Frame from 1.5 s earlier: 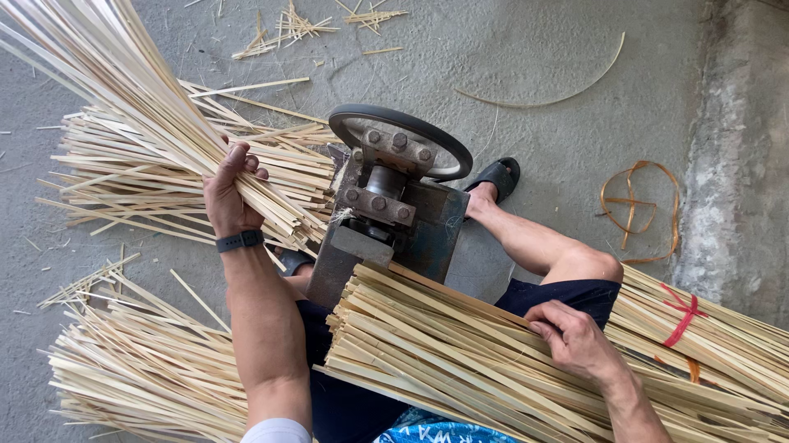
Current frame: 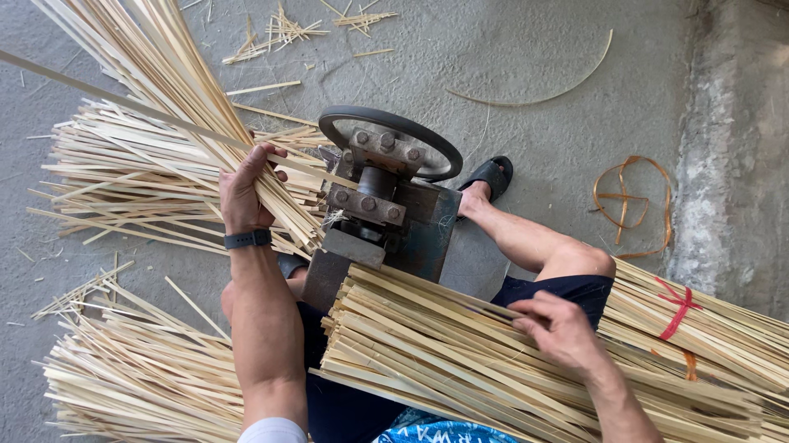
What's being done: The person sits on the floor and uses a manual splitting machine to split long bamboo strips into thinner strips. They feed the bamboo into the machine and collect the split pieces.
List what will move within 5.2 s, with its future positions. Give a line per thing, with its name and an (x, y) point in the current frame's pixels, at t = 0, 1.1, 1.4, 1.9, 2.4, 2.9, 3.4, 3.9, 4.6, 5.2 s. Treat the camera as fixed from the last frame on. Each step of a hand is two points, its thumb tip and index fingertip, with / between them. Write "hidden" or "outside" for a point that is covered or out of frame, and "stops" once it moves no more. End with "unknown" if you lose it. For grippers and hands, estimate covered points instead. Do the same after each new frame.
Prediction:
thick bundle of split bamboo strips: (185, 98) (182, 98) (180, 101) (149, 107) (183, 101) (177, 98) (129, 121) (194, 109) (171, 104) (178, 100)
long bamboo strip: hidden (262, 158) (183, 133) hidden hidden hidden hidden hidden hidden hidden
long bamboo strip: hidden hidden (577, 305) (588, 275) (368, 199) (183, 132) hidden hidden hidden hidden
long bamboo strip: hidden hidden hidden hidden hidden (587, 283) (577, 269) (483, 241) (165, 129) hidden
long bamboo strip: hidden hidden hidden hidden hidden hidden hidden hidden (574, 275) (259, 163)
left hand: (260, 149)/(256, 136) (266, 155)/(265, 149) (259, 151)/(263, 147) (234, 155)/(227, 147) (264, 161)/(259, 153) (247, 152)/(248, 145) (219, 160)/(219, 157) (264, 163)/(257, 151) (232, 151)/(241, 152) (260, 159)/(257, 152)
right hand: (514, 322)/(510, 308) (511, 319)/(508, 314) (558, 306)/(554, 299) (565, 271)/(562, 260) (497, 320)/(495, 310) (567, 284)/(568, 273) (556, 269)/(558, 257) (510, 290)/(512, 277) (558, 268)/(560, 262) (512, 325)/(513, 320)

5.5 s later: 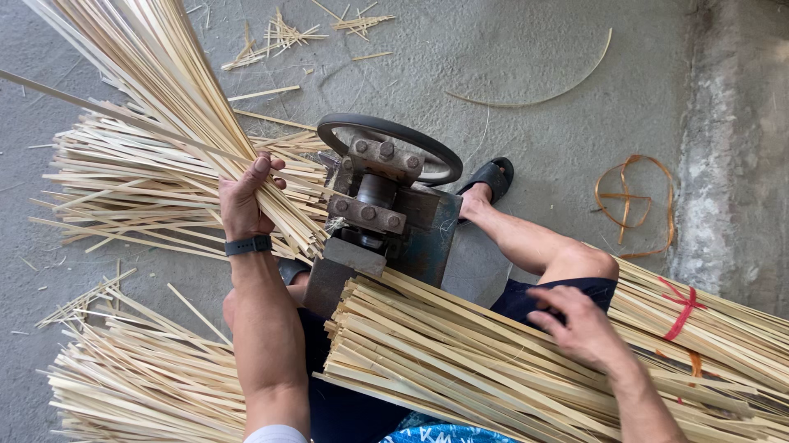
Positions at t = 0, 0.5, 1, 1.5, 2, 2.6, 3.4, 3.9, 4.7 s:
thick bundle of split bamboo strips: (185, 101) (148, 111) (185, 104) (192, 104) (141, 115) (169, 110) (186, 100) (151, 118) (177, 101)
long bamboo strip: hidden (599, 291) (470, 236) (178, 132) hidden hidden hidden hidden hidden
long bamboo strip: hidden hidden hidden hidden (552, 335) (584, 280) (180, 129) hidden hidden
long bamboo strip: hidden hidden hidden hidden hidden hidden (571, 315) (547, 261) (178, 134)
left hand: (263, 158)/(259, 150) (235, 160)/(229, 152) (269, 168)/(259, 157) (269, 161)/(264, 155) (221, 158)/(224, 154) (261, 167)/(249, 157) (275, 162)/(266, 151) (235, 174)/(237, 166) (255, 156)/(250, 146)
right hand: (533, 316)/(533, 299) (588, 288)/(589, 281) (504, 290)/(505, 276) (518, 324)/(518, 310) (518, 329)/(518, 321) (561, 270)/(560, 266) (546, 309)/(542, 304) (513, 262)/(514, 248) (583, 289)/(585, 282)

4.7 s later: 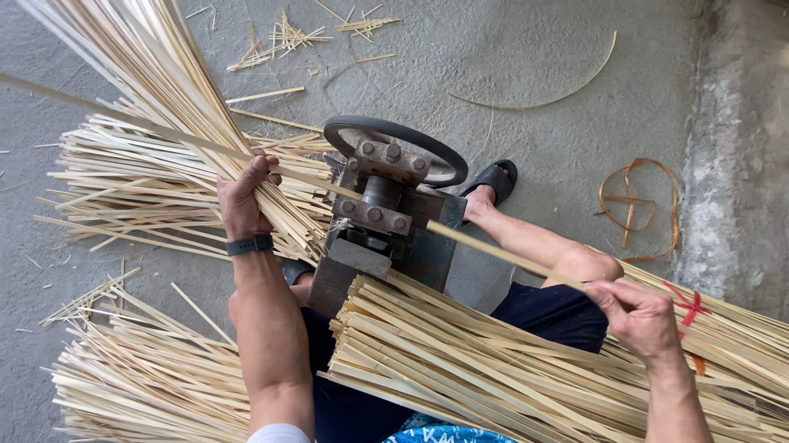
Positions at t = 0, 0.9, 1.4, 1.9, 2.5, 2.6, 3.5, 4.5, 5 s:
thick bundle of split bamboo strips: (185, 105) (183, 103) outside outside (131, 408) (131, 408) hidden hidden hidden
long bamboo strip: (604, 295) (220, 141) hidden hidden hidden hidden hidden hidden hidden
long bamboo strip: hidden hidden hidden hidden (559, 262) (587, 254) (276, 135) hidden hidden
long bamboo strip: hidden hidden hidden hidden hidden hidden hidden (576, 251) (278, 143)
left hand: (260, 158)/(255, 149) (269, 156)/(259, 148) (124, 217)/(131, 214) (178, 399)/(147, 411) (171, 313)/(114, 334) (176, 272)/(127, 277) (291, 140)/(293, 121) (280, 142)/(291, 141) (271, 141)/(286, 137)
right hand: (587, 292)/(588, 284) (500, 333)/(504, 318) (494, 318)/(498, 305) (484, 293)/(485, 277) (557, 265)/(562, 251) (573, 252)/(578, 241) (539, 296)/(537, 288) (535, 258)/(530, 240) (547, 305)/(548, 295)

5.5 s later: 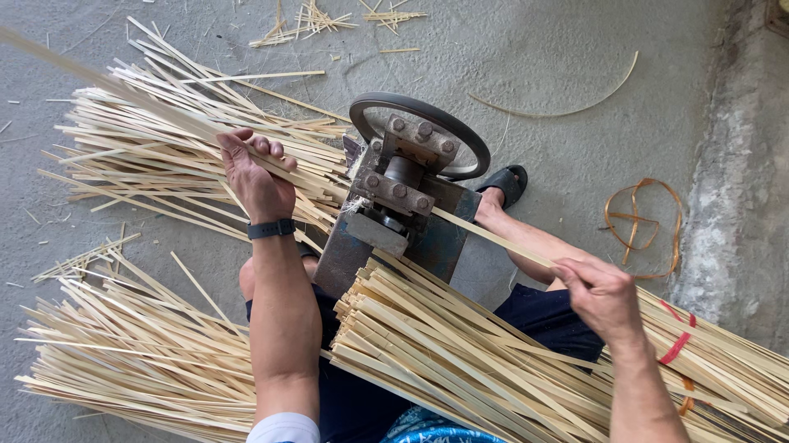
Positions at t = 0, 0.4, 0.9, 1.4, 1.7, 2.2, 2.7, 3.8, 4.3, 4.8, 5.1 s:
thin bundle of split bamboo strips: (197, 127) (242, 98) (235, 110) (205, 116) (247, 105) (189, 135) (260, 113) (258, 112) (229, 114) (245, 118) (259, 107)
long bamboo strip: (579, 277) (377, 175) (193, 99) hidden hidden hidden hidden hidden hidden hidden hidden
long bamboo strip: hidden hidden (604, 290) (433, 209) (265, 121) hidden hidden hidden hidden hidden hidden
long bamboo strip: hidden hidden hidden hidden hidden (614, 288) (453, 217) hidden hidden hidden hidden
long bamboo strip: hidden hidden hidden hidden hidden hidden hidden (401, 192) (199, 118) hidden hidden
long bamboo strip: hidden hidden hidden hidden hidden hidden hidden hidden (605, 297) (468, 222) (278, 127)
left hand: (222, 137)/(249, 131) (265, 130)/(291, 136) (255, 130)/(281, 126) (227, 138)/(257, 131) (275, 129)/(294, 126) (207, 141)/(237, 136) (286, 132)/(299, 132) (279, 133)/(294, 135) (245, 133)/(270, 131) (270, 136)/(282, 136) (286, 130)/(302, 132)
right hand: (557, 268)/(557, 259) (508, 332)/(507, 325) (587, 291)/(587, 280) (514, 322)/(513, 305) (524, 341)/(527, 335) (611, 289)/(608, 276) (518, 310)/(519, 297) (516, 331)/(516, 318) (589, 289)/(589, 284) (518, 308)/(519, 293) (531, 326)/(528, 321)

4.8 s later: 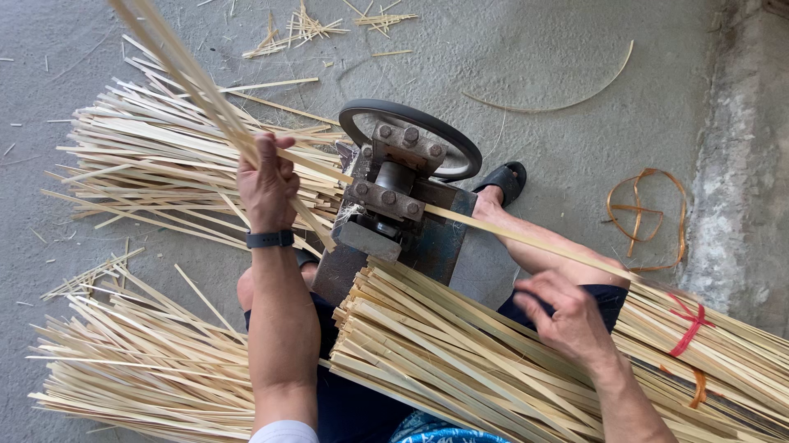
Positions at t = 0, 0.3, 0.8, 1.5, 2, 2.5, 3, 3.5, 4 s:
thin bundle of split bamboo strips: (232, 126) (245, 114) (156, 151) (248, 124) (179, 135) (245, 116) (227, 123) (178, 120) (248, 111)
long bamboo strip: (462, 218) (266, 132) hidden hidden hidden hidden hidden hidden hidden
long bamboo strip: hidden (554, 328) (565, 262) (227, 120) hidden hidden hidden hidden hidden
long bamboo strip: hidden hidden hidden hidden (602, 290) (470, 219) (177, 117) hidden hidden
long bamboo strip: hidden hidden hidden hidden hidden hidden (605, 297) (526, 247) (228, 114)
left hand: (258, 142)/(271, 141) (274, 135)/(291, 136) (177, 163)/(207, 154) (272, 138)/(286, 142) (204, 151)/(231, 149) (274, 139)/(288, 144) (246, 138)/(265, 137) (225, 142)/(241, 139) (278, 137)/(292, 139)
right hand: (516, 302)/(518, 287) (531, 320)/(529, 315) (538, 267)/(541, 254) (528, 332)/(532, 329) (586, 290)/(592, 277) (511, 324)/(511, 309) (582, 293)/(583, 283) (521, 271)/(524, 253) (572, 294)/(572, 283)

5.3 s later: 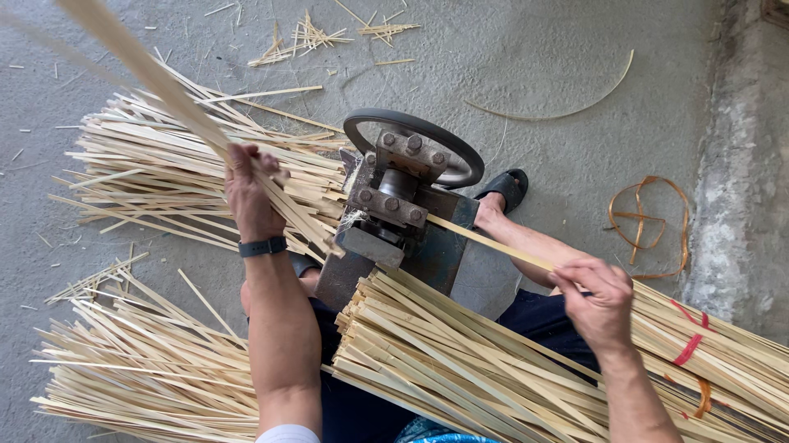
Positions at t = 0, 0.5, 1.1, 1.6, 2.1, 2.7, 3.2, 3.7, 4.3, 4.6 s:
thin bundle of split bamboo strips: (203, 129) (258, 123) (178, 126) (262, 123) (188, 133) (266, 123) (202, 135) (264, 133) (232, 134) (186, 135)
long bamboo strip: (579, 278) (338, 175) hidden hidden hidden hidden hidden hidden hidden hidden
long bamboo strip: hidden hidden (566, 275) (327, 164) hidden hidden hidden hidden hidden hidden
long bamboo strip: hidden hidden hidden hidden (584, 283) (279, 141) hidden hidden hidden hidden
long bamboo strip: hidden hidden hidden hidden hidden (543, 339) (562, 274) (311, 159) (180, 120) hidden
long bamboo strip: hidden hidden hidden hidden hidden hidden hidden hidden (568, 323) (598, 285)
left hand: (233, 150)/(257, 151) (289, 145)/(298, 147) (219, 153)/(243, 153) (291, 144)/(302, 147) (219, 154)/(241, 153) (291, 143)/(299, 145) (221, 148)/(243, 143) (289, 144)/(292, 138) (258, 143)/(267, 143) (217, 154)/(237, 148)
right hand: (554, 273)/(558, 268) (517, 339)/(518, 335) (538, 271)/(539, 259) (537, 341)/(538, 337) (569, 275)/(570, 269) (525, 336)/(527, 331) (541, 275)/(541, 256) (516, 333)/(519, 332) (546, 325)/(545, 314) (589, 277)/(590, 274)

